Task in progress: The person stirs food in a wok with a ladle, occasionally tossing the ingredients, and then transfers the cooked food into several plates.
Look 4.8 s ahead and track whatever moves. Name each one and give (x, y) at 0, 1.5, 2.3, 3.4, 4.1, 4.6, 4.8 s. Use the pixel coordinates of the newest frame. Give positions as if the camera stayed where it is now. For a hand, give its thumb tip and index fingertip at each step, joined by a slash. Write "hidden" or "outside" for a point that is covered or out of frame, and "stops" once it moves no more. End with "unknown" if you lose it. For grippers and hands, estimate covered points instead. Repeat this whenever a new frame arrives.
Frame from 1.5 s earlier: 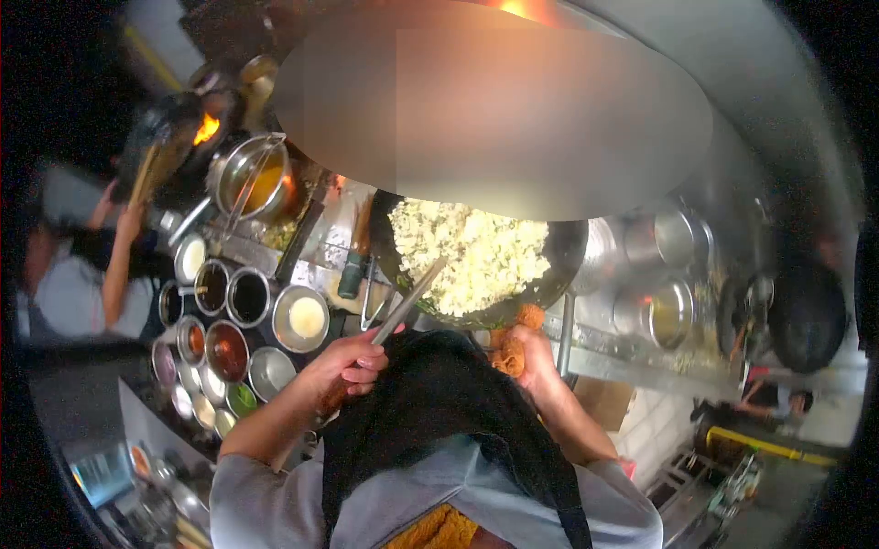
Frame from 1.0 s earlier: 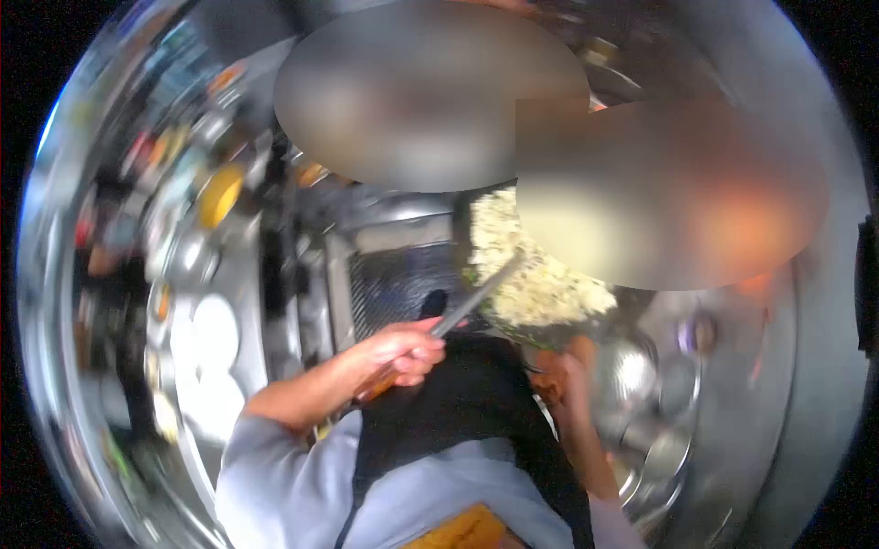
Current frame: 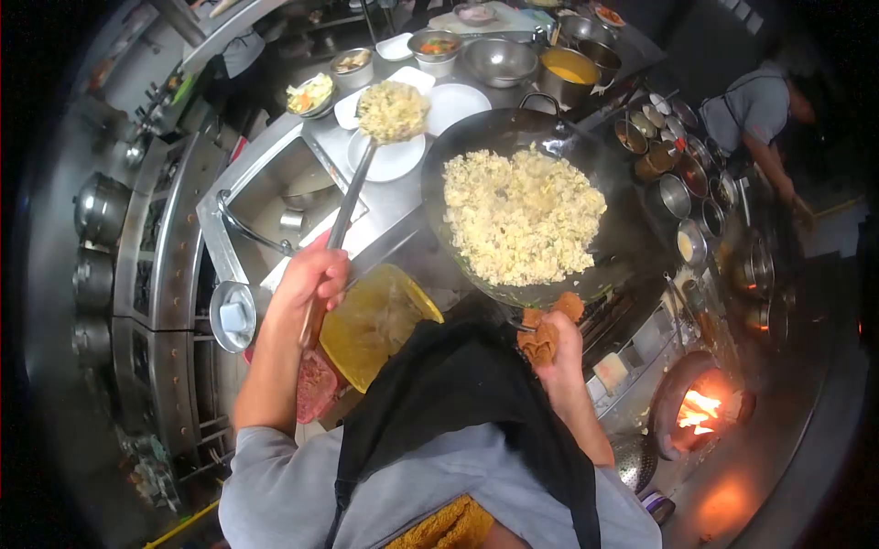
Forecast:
black wok: (529, 206) (533, 193) (552, 179) (515, 244) (491, 120) stops
metal ladle with wooden handle: (350, 203) (461, 206) (382, 139) (432, 284) (350, 117) (323, 147) (316, 139)
orange cloth: (545, 332) (549, 301) (564, 278) (508, 354) (533, 221) (540, 220) (533, 218)
fried rice: (522, 217) (516, 210) (535, 187) (506, 256) (490, 132) stops
left hand: (345, 251)/(354, 225) (437, 234)/(444, 230) (366, 199)/(364, 161) (411, 308)/(425, 293) (339, 146)/(340, 138) (331, 171)/(329, 156) (324, 164)/(318, 148)
right hand: (548, 312)/(542, 306) (551, 283)/(548, 278) (569, 256)/(563, 251) (513, 335)/(509, 329) (531, 200)/(523, 196) (539, 198)/(533, 194) (530, 195)/(528, 192)

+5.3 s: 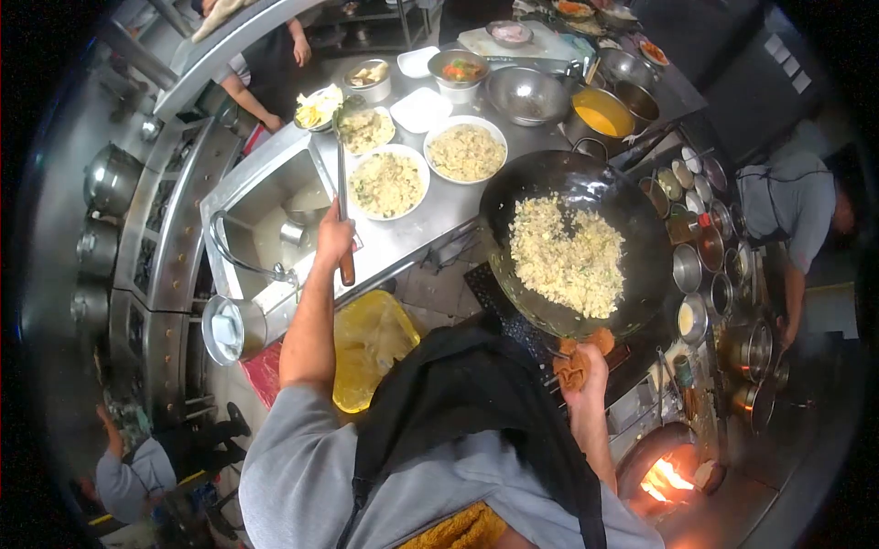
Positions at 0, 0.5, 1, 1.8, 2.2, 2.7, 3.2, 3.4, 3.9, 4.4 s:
black wok: (574, 243) (575, 248) (583, 250) (609, 247) (631, 270) (559, 322) (553, 213) (557, 203) (577, 230) (583, 244)
metal ladle with wooden handle: (342, 185) (337, 175) (363, 156) (403, 168) (484, 208) (501, 319) (428, 187) (405, 137) (395, 135) (381, 113)
orange cloth: (577, 361) (575, 368) (575, 370) (589, 347) (563, 402) (534, 412) (568, 338) (573, 327) (574, 342) (573, 354)
fried rice: (566, 257) (566, 262) (571, 266) (591, 252) (632, 258) (553, 325) (554, 216) (555, 206) (572, 234) (574, 249)
left hand: (350, 220)/(341, 192) (351, 207)/(346, 186) (367, 194)/(361, 166) (379, 231)/(384, 186) (425, 273)/(447, 220) (468, 334)/(486, 323) (403, 220)/(413, 199) (403, 173)/(407, 149) (396, 167)/(389, 144) (383, 139)/(384, 125)
right hand: (583, 341)/(578, 335) (583, 345)/(577, 339) (584, 348)/(580, 342) (598, 324)/(597, 321) (574, 383)/(577, 371) (545, 394)/(540, 391) (573, 315)/(568, 311) (576, 304)/(570, 299) (579, 320)/(575, 316) (579, 332)/(576, 328)

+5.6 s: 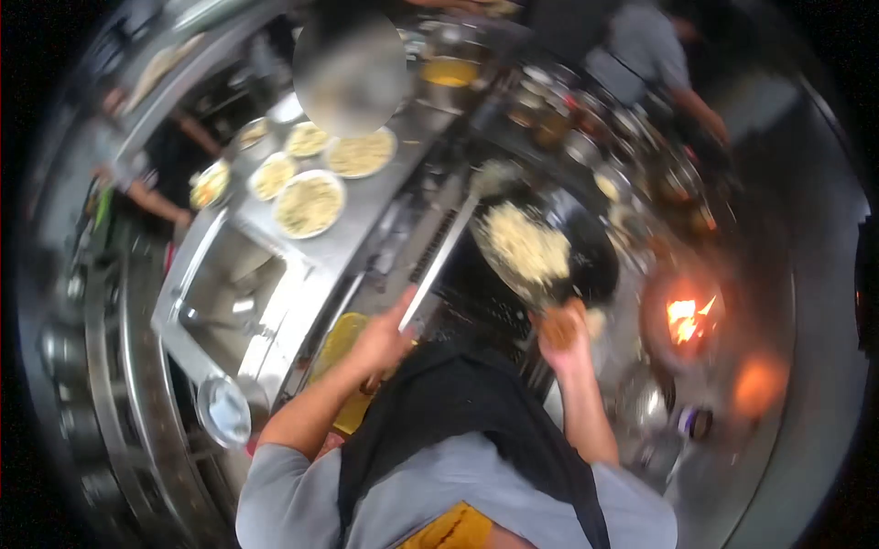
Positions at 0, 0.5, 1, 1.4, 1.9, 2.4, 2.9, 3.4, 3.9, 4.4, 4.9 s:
black wok: (543, 244) (537, 265) (488, 245) (456, 233) (434, 213) (456, 220) (478, 231) (494, 243) (496, 258) (462, 207) (496, 194)
metal ladle with wooden handle: (439, 261) (480, 294) (412, 264) (381, 265) (280, 260) (254, 233) (250, 229) (350, 240) (450, 281) (329, 211) (310, 173)
orange cloth: (559, 327) (538, 350) (519, 341) (508, 328) (499, 310) (506, 320) (516, 329) (514, 339) (509, 346) (510, 302) (533, 284)
fried rice: (527, 244) (535, 265) (475, 243) (445, 228) (416, 214) (443, 223) (468, 235) (489, 239) (495, 258) (455, 208) (488, 193)
left hand: (408, 327)/(411, 284) (470, 328)/(474, 299) (406, 324)/(396, 288) (383, 323)/(369, 289) (292, 305)/(282, 273) (270, 264)/(253, 245) (265, 259)/(251, 242) (340, 286)/(330, 253) (428, 310)/(441, 290) (336, 255)/(324, 227) (329, 203)/(311, 185)
right hand: (567, 310)/(568, 313) (542, 334)/(537, 329) (517, 323)/(509, 319) (503, 308)/(495, 304) (490, 288)/(483, 284) (499, 299)/(497, 296) (514, 308)/(512, 307) (516, 319)/(512, 319) (509, 328)/(506, 323) (507, 282)/(500, 281) (530, 265)/(524, 266)

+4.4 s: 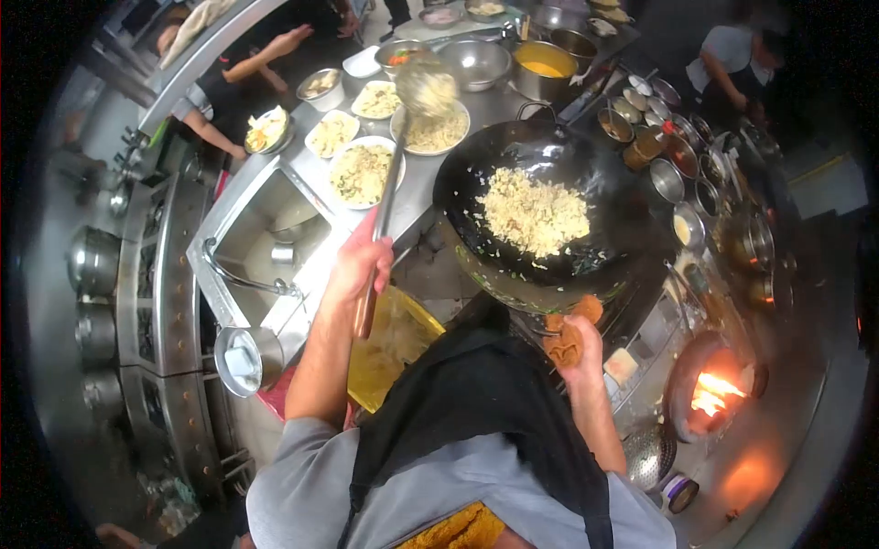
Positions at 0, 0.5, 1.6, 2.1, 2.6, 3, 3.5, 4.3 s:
black wok: (543, 215) (582, 209) (607, 303) (614, 311) (560, 308) (531, 258) (567, 299) (550, 347)
metal ladle with wooden handle: (390, 185) (378, 137) (502, 311) (545, 338) (479, 345) (370, 297) (343, 258) (315, 263)
orange cloth: (569, 336) (597, 322) (594, 388) (554, 402) (551, 404) (555, 368) (570, 399) (538, 435)
fried rice: (534, 214) (573, 206) (585, 301) (626, 302) (557, 300) (534, 252) (565, 297) (547, 349)
left hand: (387, 238)/(380, 202) (393, 174)/(377, 150) (451, 360)/(465, 319) (517, 365)/(526, 328) (448, 382)/(464, 351) (377, 362)/(367, 314) (356, 303)/(338, 269) (328, 305)/(310, 271)
right hand: (571, 313)/(564, 309) (600, 300)/(593, 298) (602, 360)/(598, 359) (570, 391)/(577, 382) (554, 387)/(548, 380) (556, 348)/(548, 338) (573, 381)/(567, 374) (548, 418)/(544, 412)

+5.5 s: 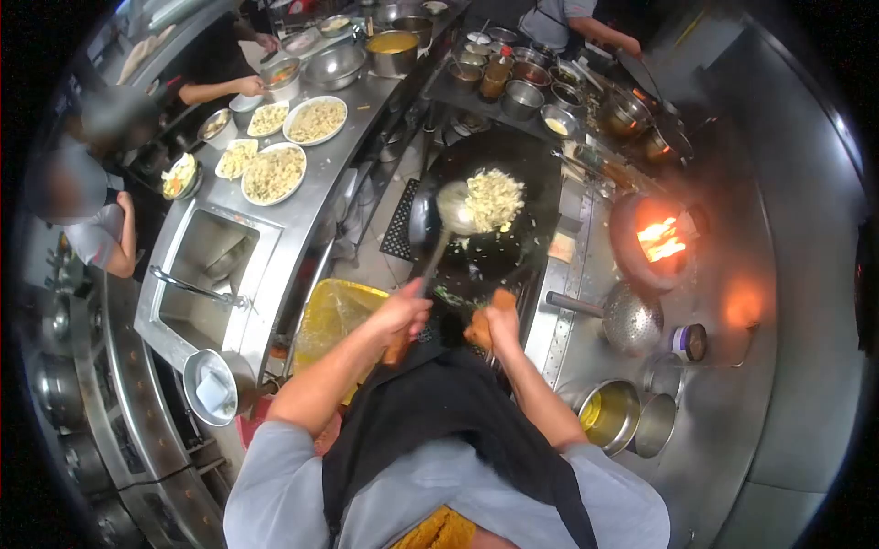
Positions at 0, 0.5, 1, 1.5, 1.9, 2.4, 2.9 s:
black wok: (486, 217) (452, 207) (459, 149) (478, 154) (476, 158) (472, 182) (485, 200)
metal ladle with wooden handle: (433, 264) (392, 238) (302, 142) (315, 142) (307, 135) (396, 230) (410, 244)
orange cloth: (486, 321) (486, 297) (498, 226) (515, 218) (512, 226) (510, 266) (487, 306)
fried rice: (493, 200) (422, 171) (451, 139) (469, 147) (464, 151) (461, 185) (493, 185)
left hand: (430, 300)/(426, 275) (384, 270)/(389, 253) (314, 168)/(299, 152) (327, 172)/(309, 152) (327, 167)/(305, 150) (375, 290)/(371, 252) (413, 278)/(402, 251)
right hand: (487, 300)/(487, 295) (482, 275)/(477, 276) (492, 205)/(488, 208) (509, 202)/(504, 205) (508, 207)/(504, 209) (500, 221)/(504, 218) (486, 285)/(486, 277)

